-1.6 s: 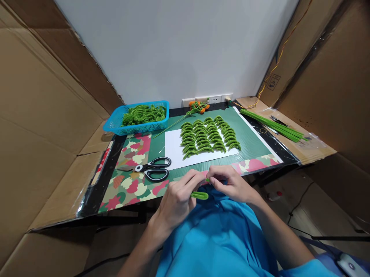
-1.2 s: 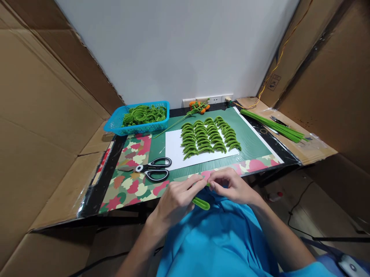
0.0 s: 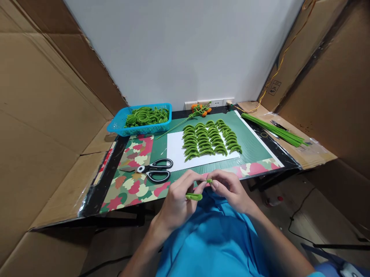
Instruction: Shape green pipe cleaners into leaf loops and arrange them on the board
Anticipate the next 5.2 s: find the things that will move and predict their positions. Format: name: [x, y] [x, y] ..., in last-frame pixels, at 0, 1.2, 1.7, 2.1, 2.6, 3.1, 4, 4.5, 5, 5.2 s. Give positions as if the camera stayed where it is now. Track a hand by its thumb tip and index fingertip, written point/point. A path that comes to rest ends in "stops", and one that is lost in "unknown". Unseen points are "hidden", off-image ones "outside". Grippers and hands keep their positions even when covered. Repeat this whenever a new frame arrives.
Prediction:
small green pipe cleaner leaf: [209, 182] [204, 181] [206, 181] [207, 182] [209, 182] [211, 185] [212, 191] [213, 195] [212, 187] [211, 184]
long folded green pipe cleaner: [193, 197] [195, 192] [206, 200] [210, 210] [199, 194] [192, 189] [206, 201] [193, 194] [208, 212] [202, 195]
left hand: [203, 184]/[207, 183] [203, 182]/[209, 182] [202, 186]/[211, 188] [209, 187]/[211, 193] [207, 185]/[213, 181] [211, 182]/[211, 192] [207, 187]/[216, 183] [213, 193]/[209, 206] [213, 195]/[218, 201] [214, 188]/[216, 196]
right hand: [212, 181]/[207, 185] [210, 182]/[207, 187] [213, 182]/[215, 194] [215, 182]/[219, 193] [216, 182]/[218, 190] [214, 185]/[212, 191] [214, 176]/[220, 190] [215, 195]/[218, 203] [213, 186]/[222, 196] [213, 184]/[223, 192]

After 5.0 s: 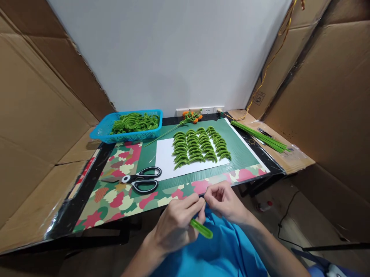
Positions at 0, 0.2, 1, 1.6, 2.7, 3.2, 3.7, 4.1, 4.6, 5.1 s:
small green pipe cleaner leaf: [202, 199] [202, 196] [201, 186] [201, 180] [222, 164] [227, 162] [227, 163] [227, 163] [230, 158] [240, 156]
long folded green pipe cleaner: [197, 226] [192, 208] [182, 186] [184, 182] [186, 182] stops
left hand: [203, 207]/[208, 214] [204, 199]/[207, 208] [201, 183]/[200, 190] [198, 181]/[199, 184] [201, 181]/[200, 181] [200, 180]/[201, 186] [202, 180]/[203, 179] stops
right hand: [203, 198]/[212, 208] [203, 195]/[214, 203] [203, 184]/[204, 191] [204, 179]/[206, 186] [222, 166]/[223, 172] [229, 163]/[230, 167] [229, 164]/[230, 162] [227, 163]/[224, 164] [232, 157]/[234, 157] [241, 155]/[245, 153]

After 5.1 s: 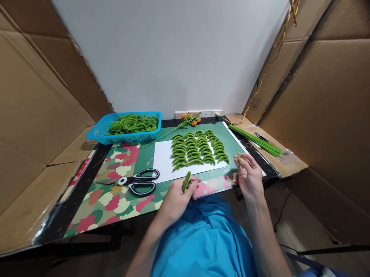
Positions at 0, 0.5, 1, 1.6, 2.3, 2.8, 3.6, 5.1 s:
small green pipe cleaner leaf: [239, 158] [246, 155] [246, 154] [238, 161] [227, 166] stops
long folded green pipe cleaner: [186, 183] [185, 182] [186, 182] [185, 183] [185, 184] [190, 187] [201, 178] [210, 176]
left hand: [199, 180]/[201, 183] [199, 180]/[198, 197] [198, 181]/[200, 191] [198, 180]/[198, 195] [198, 182]/[201, 189] [201, 187]/[202, 187] [183, 174]/[183, 177] [188, 178]/[198, 172]
right hand: [240, 158]/[243, 156] [245, 154]/[250, 155] [249, 155]/[249, 154] [235, 159]/[235, 159] [228, 167]/[221, 163] [204, 180]/[198, 171] [217, 179]/[218, 172] [197, 180]/[192, 180]

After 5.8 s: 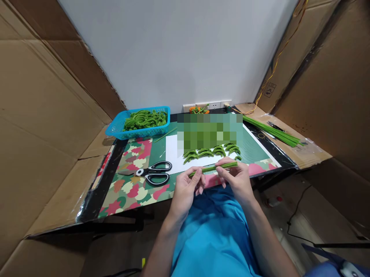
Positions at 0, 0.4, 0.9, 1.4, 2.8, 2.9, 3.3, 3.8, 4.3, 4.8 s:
long folded green pipe cleaner: [213, 168] [209, 170] [206, 171] [205, 172] [198, 169] [198, 169] [198, 168] [201, 169] [204, 173] [204, 172]
left hand: [204, 168]/[204, 176] [203, 169]/[203, 170] [202, 168]/[200, 174] [201, 169]/[199, 176] [198, 167]/[197, 173] [200, 167]/[198, 172] [198, 167]/[197, 171] [201, 168]/[198, 175] [206, 169]/[201, 176] [204, 169]/[201, 176]
right hand: [215, 168]/[214, 167] [213, 169]/[213, 169] [220, 169]/[214, 170] [220, 170]/[214, 173] [200, 171]/[198, 179] [201, 171]/[199, 177] [205, 170]/[199, 171] [207, 170]/[206, 176] [206, 173]/[203, 174] [212, 175]/[202, 171]

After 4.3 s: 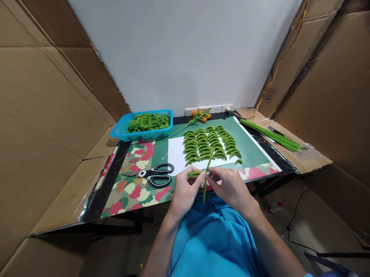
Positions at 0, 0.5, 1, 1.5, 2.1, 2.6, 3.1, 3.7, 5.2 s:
long folded green pipe cleaner: [206, 175] [206, 174] [206, 175] [205, 178] [208, 175] [204, 173] [205, 175] [207, 172] [209, 168]
left hand: [208, 171]/[204, 178] [206, 171]/[203, 178] [207, 173]/[204, 178] [208, 178]/[205, 180] [204, 176]/[207, 176] [204, 173]/[201, 175] [201, 179]/[205, 179] [208, 173]/[206, 177] [205, 163]/[202, 165]
right hand: [208, 175]/[205, 176] [214, 178]/[204, 173] [215, 179]/[205, 177] [212, 181]/[205, 183] [205, 171]/[210, 178] [214, 181]/[204, 175] [207, 177]/[204, 179] [209, 173]/[209, 178] [208, 170]/[211, 169]

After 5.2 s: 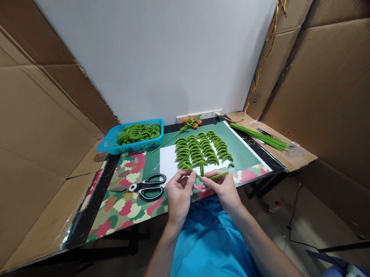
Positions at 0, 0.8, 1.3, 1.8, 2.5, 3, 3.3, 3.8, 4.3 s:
left hand: [197, 172]/[194, 174] [200, 176]/[202, 183] [200, 178]/[202, 185] [198, 176]/[197, 187] [200, 177]/[199, 188] [202, 178]/[200, 191] [202, 178]/[200, 191] [201, 178]/[202, 182] [203, 178]/[203, 182]
right hand: [200, 180]/[203, 177] [202, 175]/[207, 171] [204, 177]/[202, 169] [203, 179]/[200, 177] [204, 180]/[201, 178] [204, 180]/[202, 179] [205, 178]/[205, 172] stops

